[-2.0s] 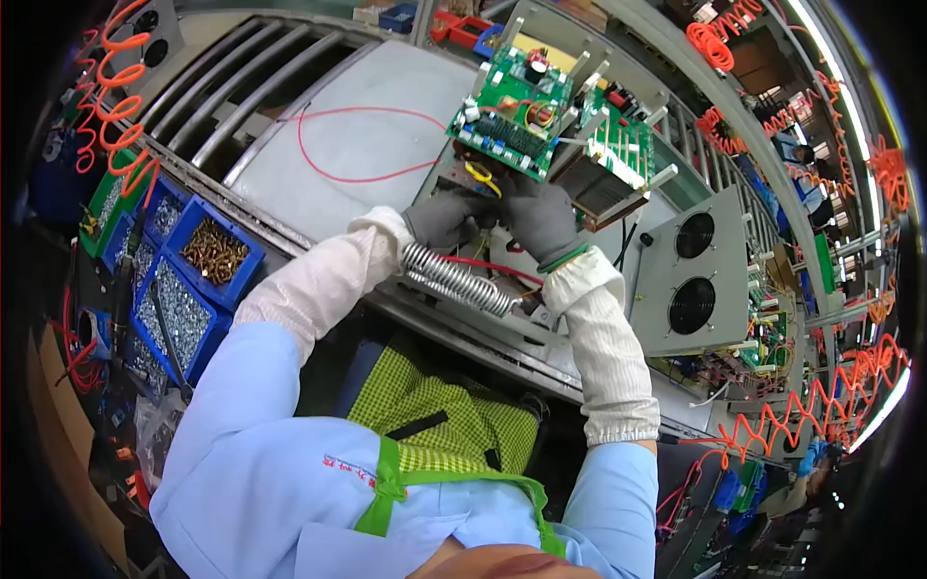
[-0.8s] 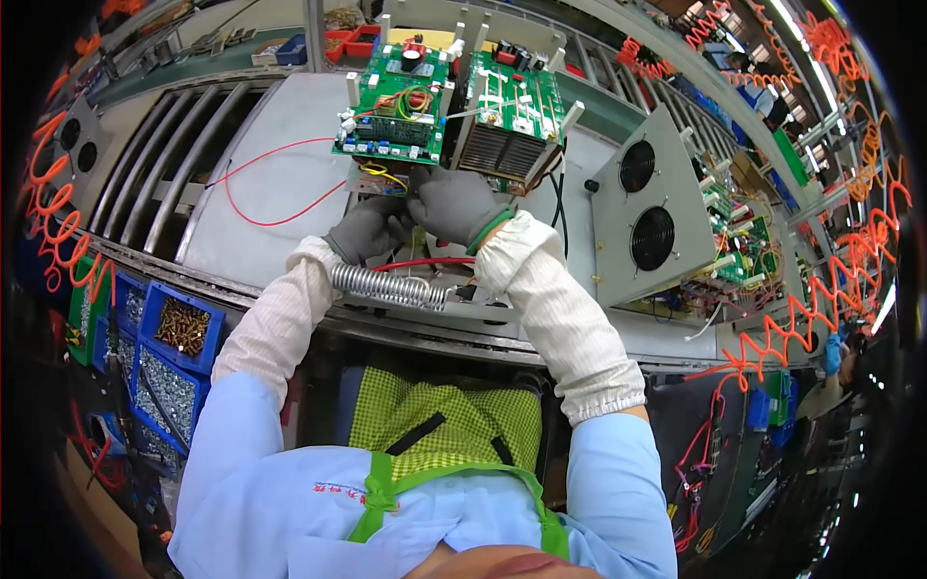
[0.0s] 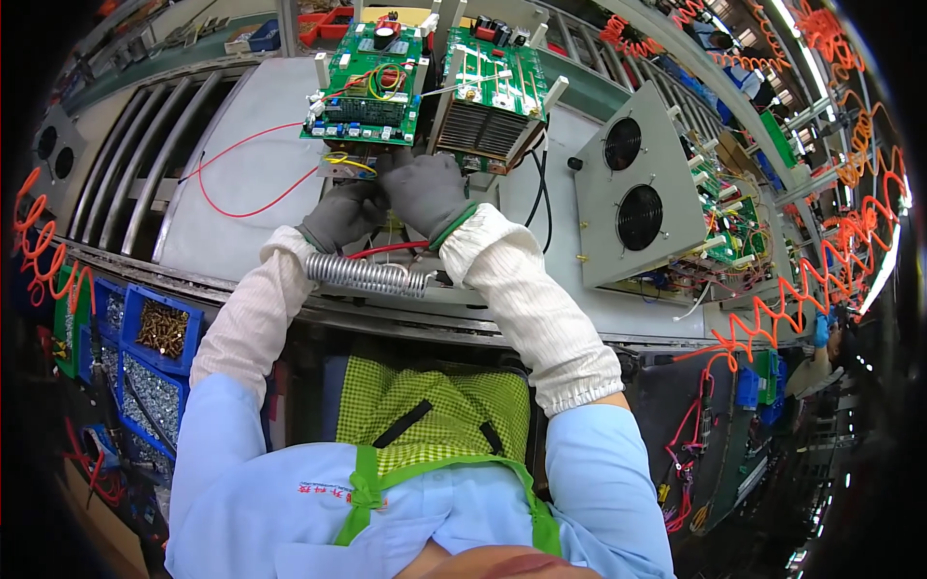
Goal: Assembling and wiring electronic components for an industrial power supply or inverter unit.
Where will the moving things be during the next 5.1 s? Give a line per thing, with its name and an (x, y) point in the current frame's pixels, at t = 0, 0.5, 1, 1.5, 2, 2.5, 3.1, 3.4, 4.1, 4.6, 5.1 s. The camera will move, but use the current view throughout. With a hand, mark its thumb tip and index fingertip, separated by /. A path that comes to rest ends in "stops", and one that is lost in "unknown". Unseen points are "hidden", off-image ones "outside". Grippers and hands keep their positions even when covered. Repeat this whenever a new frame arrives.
left hand: (374, 195)/(384, 190) (375, 204)/(388, 193) (378, 203)/(393, 189) (377, 205)/(398, 192) (380, 204)/(396, 192) (388, 204)/(406, 194) (395, 196)/(411, 193) (398, 186)/(411, 183) (394, 199)/(413, 195) stops
right hand: (395, 189)/(391, 169) (403, 180)/(394, 164) (408, 180)/(397, 166) (402, 175)/(406, 158) (401, 172)/(401, 164) (401, 173)/(403, 161) (403, 171)/(409, 158) (401, 168)/(408, 158) (412, 173)/(400, 158) (408, 177)/(403, 169) (399, 178)/(401, 164)

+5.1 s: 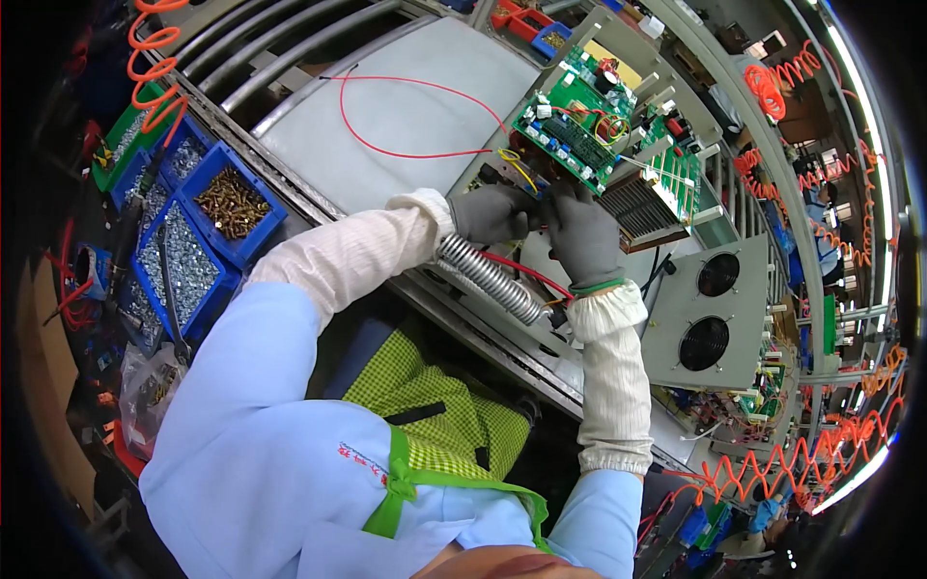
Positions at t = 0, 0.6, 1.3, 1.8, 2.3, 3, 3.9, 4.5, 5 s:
short thick red-sleeved cable: (547, 252) (547, 252) (547, 252) (547, 252) (547, 252) (547, 252) (547, 252) (547, 252) (565, 241)
left hand: (519, 220)/(539, 223) (520, 217)/(533, 219) (516, 216)/(532, 217) (510, 213)/(529, 212) (478, 185)/(486, 200) (551, 214)/(547, 215) (588, 197)/(573, 186) (593, 196)/(576, 189) (527, 251)/(527, 235)
right hand: (547, 207)/(554, 195) (548, 209)/(549, 196) (553, 210)/(558, 196) (615, 202)/(603, 207) (585, 252)/(580, 242) (520, 266)/(529, 259) (565, 227)/(567, 218) (568, 216)/(568, 209) (608, 215)/(584, 199)

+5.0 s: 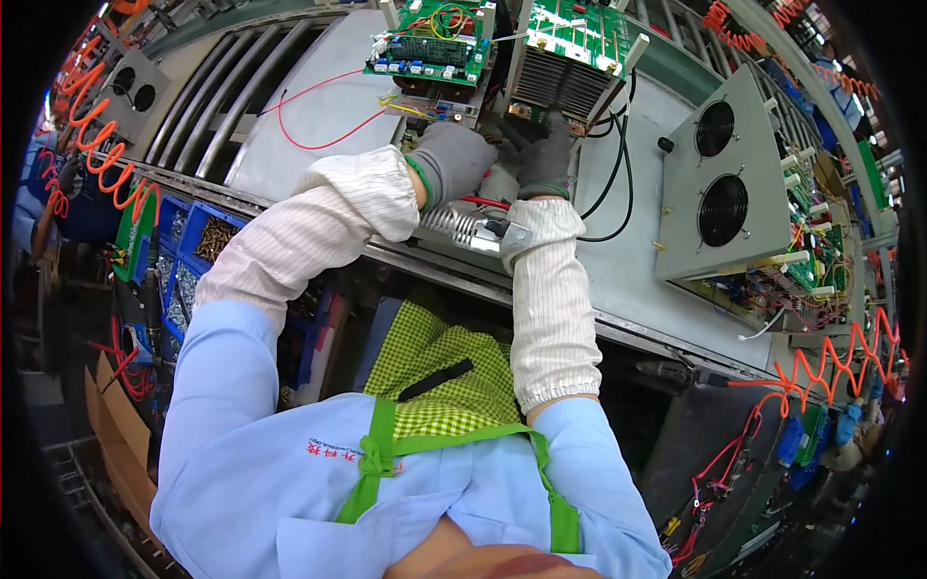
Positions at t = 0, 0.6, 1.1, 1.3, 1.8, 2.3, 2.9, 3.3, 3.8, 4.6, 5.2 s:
short thick red-sleeved cable: (503, 145) (520, 128) (522, 124) (520, 128) (520, 132) (522, 131) (520, 129) (520, 125) (518, 128) (523, 128) (525, 130)
left hand: (480, 176)/(476, 161) (521, 147)/(499, 130) (525, 138)/(500, 124) (528, 141)/(499, 124) (504, 288)/(512, 288) (507, 156)/(508, 155) (536, 117)/(537, 137) (542, 161)/(541, 134) (533, 158)/(533, 132) (533, 130)/(540, 140) (538, 147)/(538, 135)
right hand: (558, 110)/(533, 107) (557, 115)/(530, 106) (544, 118)/(527, 110) (532, 122)/(520, 117) (542, 122)/(532, 119) (559, 114)/(532, 106) (566, 112)/(536, 116) (572, 126)/(551, 131) (535, 153)/(533, 140) (540, 122)/(540, 117) (541, 117)/(541, 112)

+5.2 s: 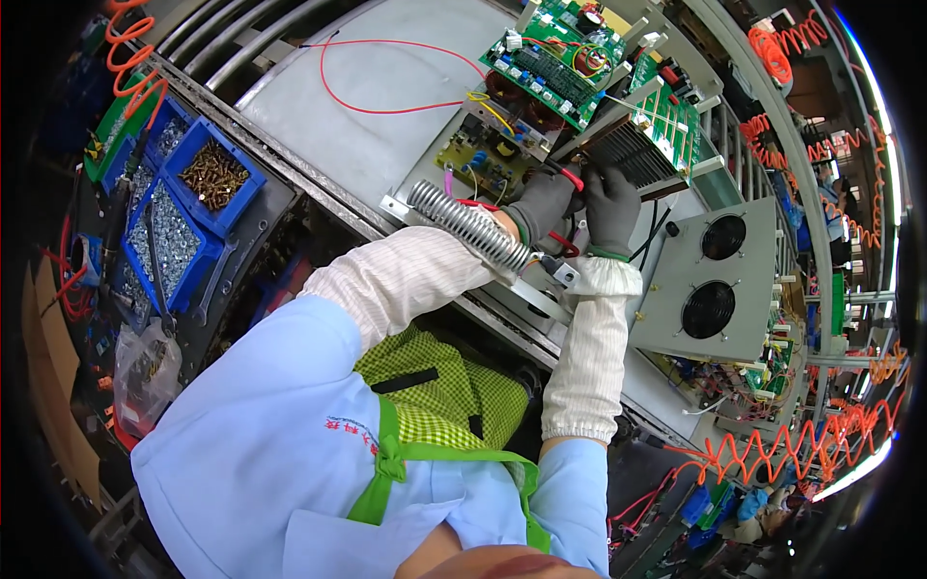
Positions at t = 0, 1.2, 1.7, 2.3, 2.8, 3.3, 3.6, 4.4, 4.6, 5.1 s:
left hand: (572, 194)/(576, 183) (559, 194)/(558, 187) (573, 170)/(567, 191) (583, 166)/(581, 182) (586, 169)/(578, 183) (588, 175)/(571, 184) (571, 170)/(574, 171) stops

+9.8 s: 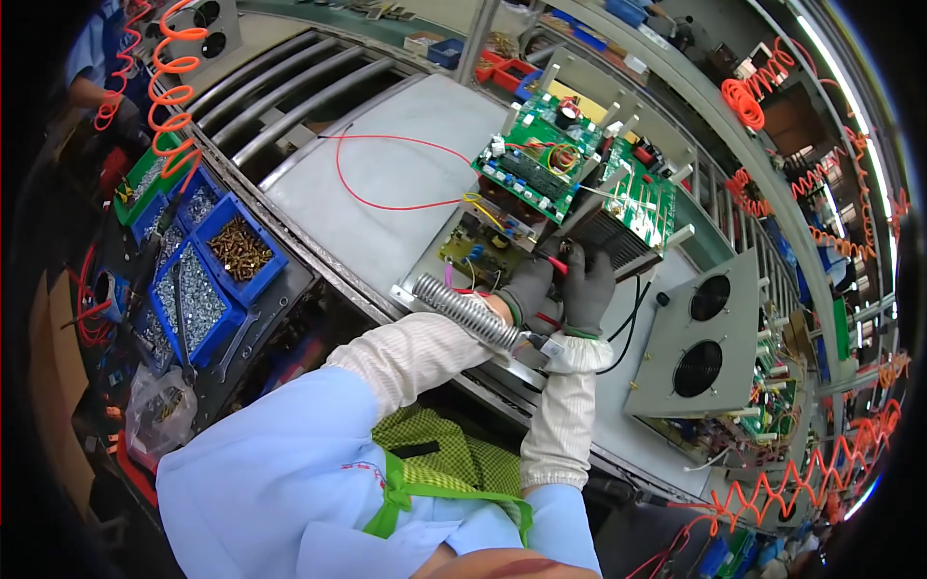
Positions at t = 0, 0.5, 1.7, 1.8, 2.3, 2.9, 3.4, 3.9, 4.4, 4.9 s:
left hand: (552, 242)/(560, 266) (549, 260)/(556, 273) (577, 292)/(568, 277) (585, 326)/(578, 309) (291, 331)/(292, 309) (201, 289)/(204, 279) (172, 326)/(171, 317) (170, 330)/(165, 321) (240, 243)/(247, 229) (204, 218)/(221, 189)
right hand: (576, 248)/(586, 247) (603, 259)/(597, 265) (585, 255)/(591, 248) (592, 258)/(598, 256) (667, 306)/(669, 283) (265, 248)/(260, 244) (269, 246)/(265, 240) (326, 373)/(321, 363) (615, 529)/(622, 518) outside

